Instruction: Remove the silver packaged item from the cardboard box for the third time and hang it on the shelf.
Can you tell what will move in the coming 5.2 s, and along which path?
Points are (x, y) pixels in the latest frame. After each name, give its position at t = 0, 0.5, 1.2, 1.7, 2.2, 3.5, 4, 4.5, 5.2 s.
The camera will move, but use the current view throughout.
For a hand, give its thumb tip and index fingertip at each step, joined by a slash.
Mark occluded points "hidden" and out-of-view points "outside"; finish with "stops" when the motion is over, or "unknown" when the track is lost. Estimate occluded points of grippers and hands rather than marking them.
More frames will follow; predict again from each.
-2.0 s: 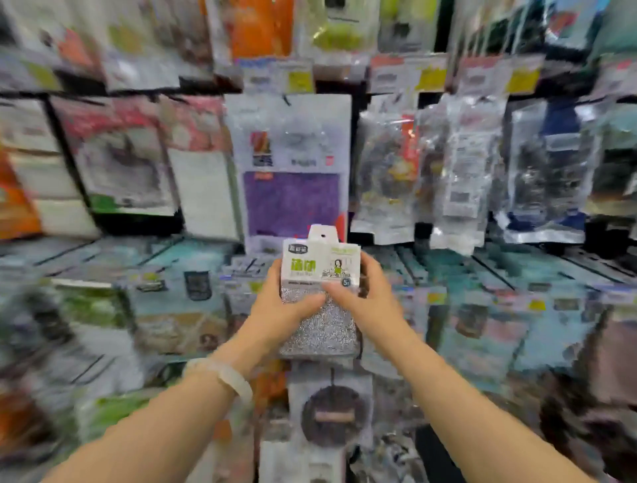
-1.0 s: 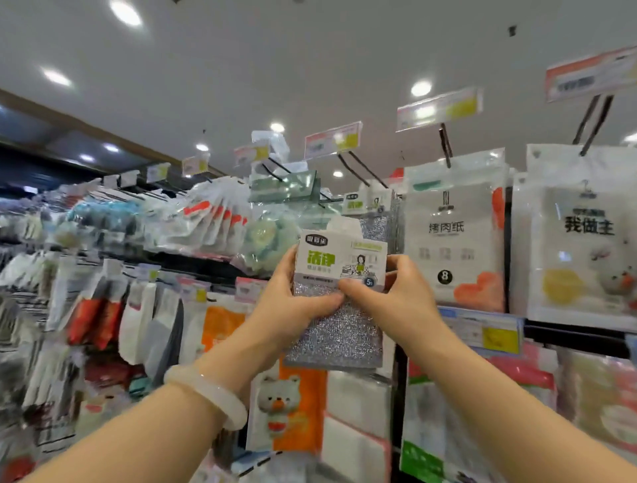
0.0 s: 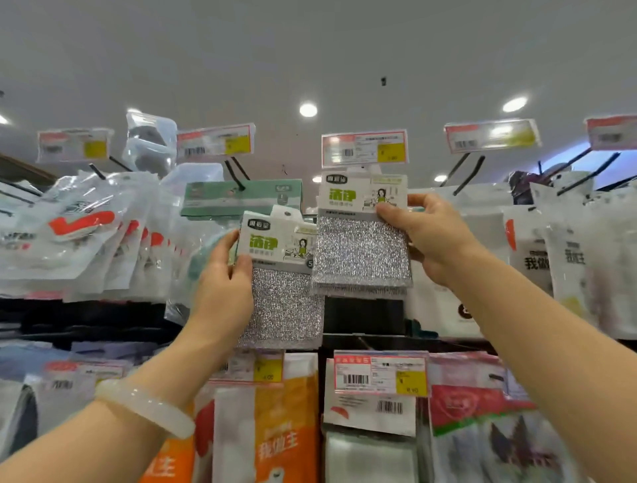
silver scouring cloth pack: (362, 232) (363, 228) (346, 242) (383, 245) hidden hidden hidden hidden hidden
silver scouring cloth pack: (281, 281) (259, 277) (279, 281) (331, 270) (369, 231) (365, 243) (359, 247) (358, 245) (450, 284)
left hand: (245, 252)/(245, 226) (219, 250)/(219, 222) (242, 254)/(243, 226) (292, 243)/(290, 216) (335, 211)/(328, 171) (344, 232)/(331, 193) (352, 265)/(325, 211) (375, 291)/(348, 231) outside
right hand: (371, 207)/(389, 199) (371, 211)/(382, 207) (328, 251)/(336, 212) (350, 236)/(361, 201) (383, 199)/(394, 175) (369, 225)/(383, 187) (346, 267)/(364, 206) (367, 289)/(378, 233) outside

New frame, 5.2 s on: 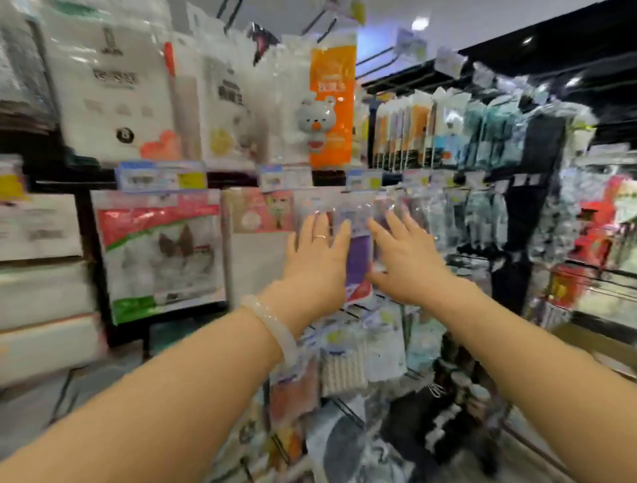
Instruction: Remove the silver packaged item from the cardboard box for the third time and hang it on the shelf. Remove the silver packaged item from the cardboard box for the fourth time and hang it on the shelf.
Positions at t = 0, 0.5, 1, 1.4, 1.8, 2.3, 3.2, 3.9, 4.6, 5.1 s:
silver scouring cloth pack: hidden (622, 372) (622, 372) (622, 372) (622, 372) (622, 372) (619, 373) (602, 364) (607, 328) (516, 308)
left hand: (346, 280)/(343, 214) (541, 411)/(529, 358) (552, 353)/(546, 325) (582, 349)/(577, 329) (585, 340)/(580, 328) (598, 361)/(589, 358) (618, 370)/(603, 369) (603, 365)/(591, 363) (610, 328)/(594, 324) (518, 313)/(499, 305)
right hand: (360, 269)/(367, 213) (558, 416)/(553, 366) (572, 365)/(583, 338) (597, 358)/(607, 339) (611, 353)/(621, 341) (616, 362)/(633, 367) (619, 371)/(636, 380) (607, 362)/(609, 366) (612, 327)/(611, 327) (519, 305)/(515, 301)

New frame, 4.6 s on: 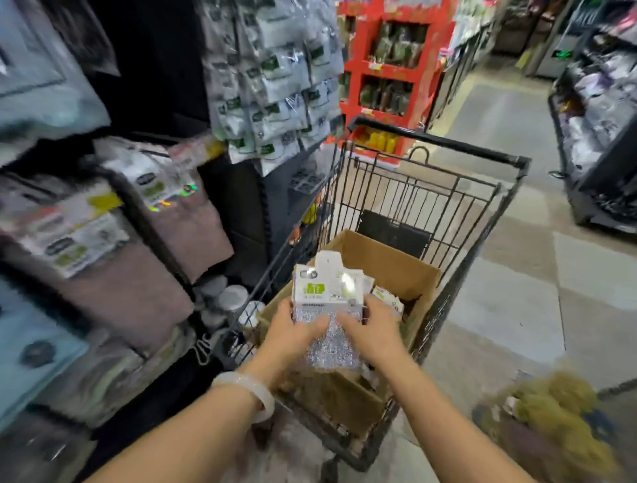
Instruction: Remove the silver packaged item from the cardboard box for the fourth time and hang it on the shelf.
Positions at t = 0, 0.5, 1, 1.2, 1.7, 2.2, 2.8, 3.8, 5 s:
silver scouring cloth pack: (328, 315) outside hidden hidden hidden hidden hidden hidden hidden
left hand: (331, 321)/(313, 300) outside unknown
right hand: (337, 311)/(341, 303) outside unknown

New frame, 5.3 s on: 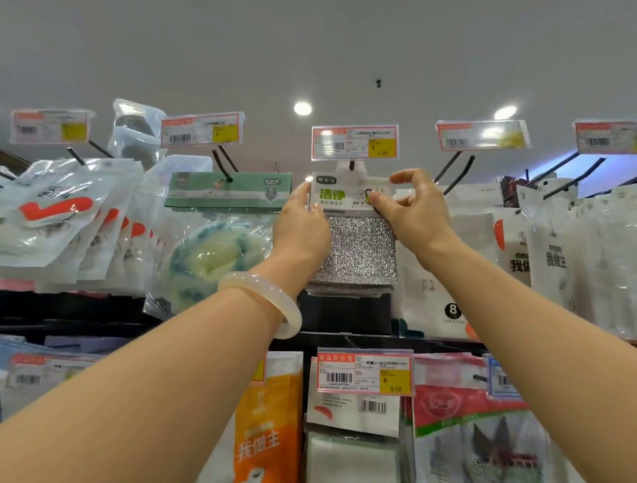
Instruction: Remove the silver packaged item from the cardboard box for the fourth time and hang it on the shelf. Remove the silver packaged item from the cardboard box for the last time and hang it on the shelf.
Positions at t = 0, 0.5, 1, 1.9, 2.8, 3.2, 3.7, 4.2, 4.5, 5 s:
left hand: (315, 201)/(309, 175) (343, 264)/(332, 212) (440, 291)/(437, 225) unknown
right hand: (368, 191)/(384, 178) (349, 247)/(362, 201) (435, 274)/(439, 226) unknown

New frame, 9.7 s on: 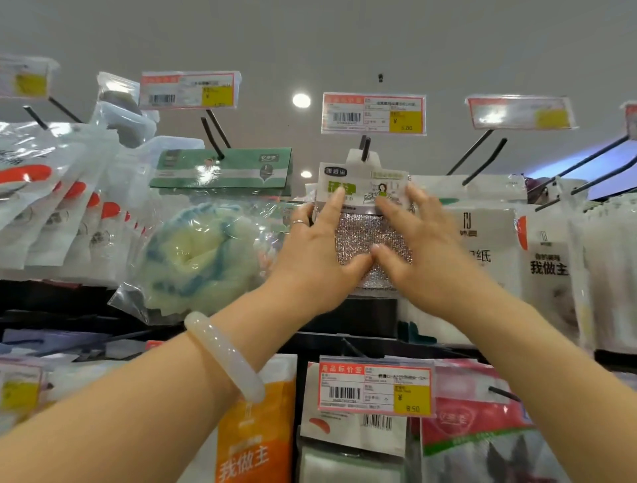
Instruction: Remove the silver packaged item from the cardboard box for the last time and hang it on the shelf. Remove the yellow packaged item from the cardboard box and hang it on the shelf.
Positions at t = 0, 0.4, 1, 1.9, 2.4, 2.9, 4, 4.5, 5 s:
left hand: (376, 253)/(343, 177) (371, 280)/(346, 191) (489, 302)/(475, 208) unknown
right hand: (367, 242)/(376, 178) (364, 261)/(371, 196) (481, 303)/(480, 234) unknown

